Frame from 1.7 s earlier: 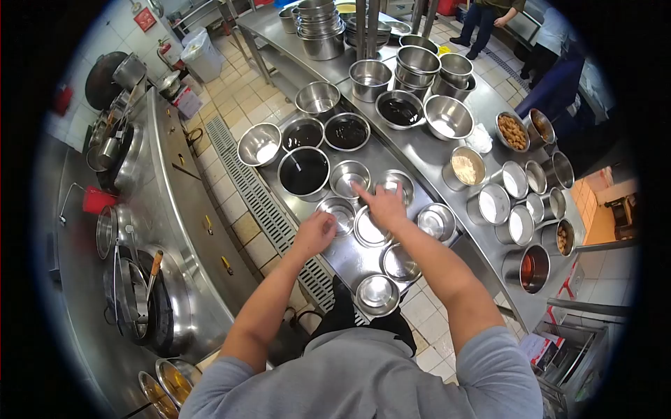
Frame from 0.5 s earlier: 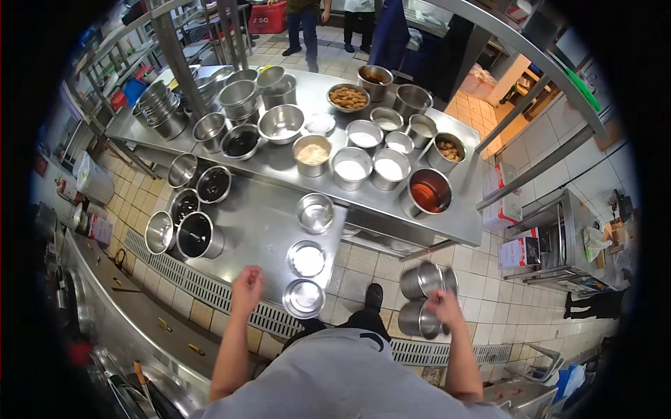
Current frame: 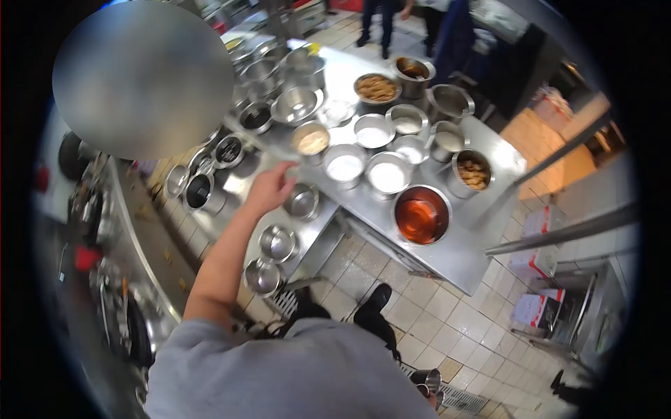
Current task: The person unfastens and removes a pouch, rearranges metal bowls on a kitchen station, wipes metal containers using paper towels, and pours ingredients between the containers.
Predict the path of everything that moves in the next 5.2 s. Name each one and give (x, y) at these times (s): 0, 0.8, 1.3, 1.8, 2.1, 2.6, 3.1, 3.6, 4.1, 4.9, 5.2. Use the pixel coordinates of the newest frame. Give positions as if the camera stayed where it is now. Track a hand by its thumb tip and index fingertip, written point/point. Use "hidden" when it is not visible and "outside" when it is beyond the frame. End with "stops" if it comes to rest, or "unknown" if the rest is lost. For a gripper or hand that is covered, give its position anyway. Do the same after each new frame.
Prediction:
bunch of steel pots: (427, 385) (454, 369) (427, 305) (247, 243) (245, 213) (250, 221) (270, 214) (388, 259) (495, 326) (513, 323) (512, 324)
empty steel pot: (277, 242) (277, 242) (252, 224) (220, 217) (213, 228) (217, 233) (218, 227) (229, 228) (238, 229) (268, 204) (262, 201)
empty steel pot: (263, 277) (263, 277) (258, 261) (233, 255) (237, 261) (237, 260) (237, 258) (246, 261) (253, 263) (241, 222) (253, 234)
left hand: (289, 178)/(291, 161) (266, 260)/(266, 249) (251, 245)/(247, 238) (223, 236)/(222, 232) (224, 242)/(221, 239) (233, 249)/(231, 239) (226, 244)/(222, 232) (236, 251)/(225, 238) (247, 248)/(242, 242) (261, 217)/(259, 215) (261, 210)/(255, 216)
right hand: (415, 391)/(422, 389) (452, 367)/(458, 365) (428, 321)/(430, 303) (246, 250)/(243, 240) (244, 217)/(237, 209) (249, 231)/(245, 213) (283, 223)/(277, 203) (404, 253)/(400, 234) (513, 323)/(514, 316) (536, 318)/(531, 312) (538, 321)/(531, 314)

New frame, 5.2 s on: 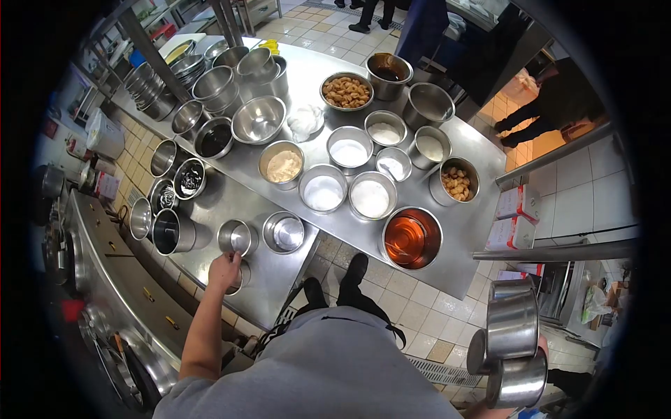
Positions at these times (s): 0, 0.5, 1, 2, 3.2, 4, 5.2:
bunch of steel pots: (508, 343) (504, 342) (410, 386) (265, 330) (366, 343) (150, 327) (404, 316)
empty steel pot: (237, 238) (232, 220) (256, 261) stops
empty steel pot: (236, 277) (228, 261) (213, 273) (179, 298) (214, 253) (218, 264) (220, 258)
left hand: (238, 249)/(232, 254) (225, 235)/(223, 235) (206, 270)/(207, 268) (209, 338)/(208, 311) (235, 256)/(226, 235) (149, 335)/(137, 309) (408, 316)/(411, 310)
right hand: (531, 342)/(526, 335) (527, 365)/(521, 348) outside/(426, 404) (272, 339)/(256, 325) (398, 346)/(360, 328) (231, 291)/(233, 275) (452, 374)/(448, 376)

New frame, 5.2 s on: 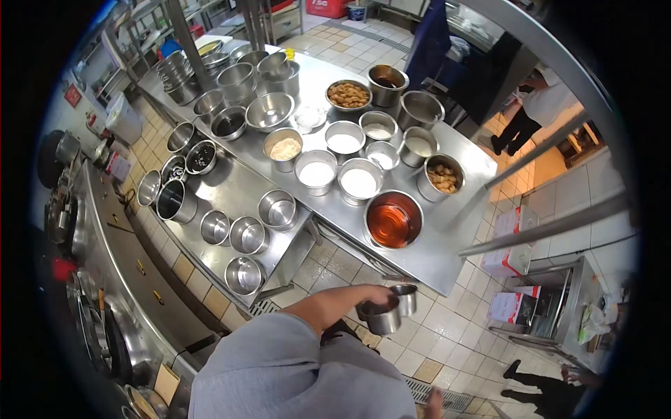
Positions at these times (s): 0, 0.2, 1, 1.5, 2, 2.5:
bunch of steel pots: (386, 308) (361, 290) (345, 280) (345, 280) (341, 283) (340, 285)
left hand: (389, 307)/(394, 303) (363, 289)/(367, 284) (348, 287)/(351, 279) (349, 287)/(350, 280) stops
right hand: (434, 381)/(431, 383) (412, 398)/(408, 402) (413, 384)/(412, 384) (416, 389)/(413, 387) (414, 395)/(412, 395) (421, 390)/(418, 389)

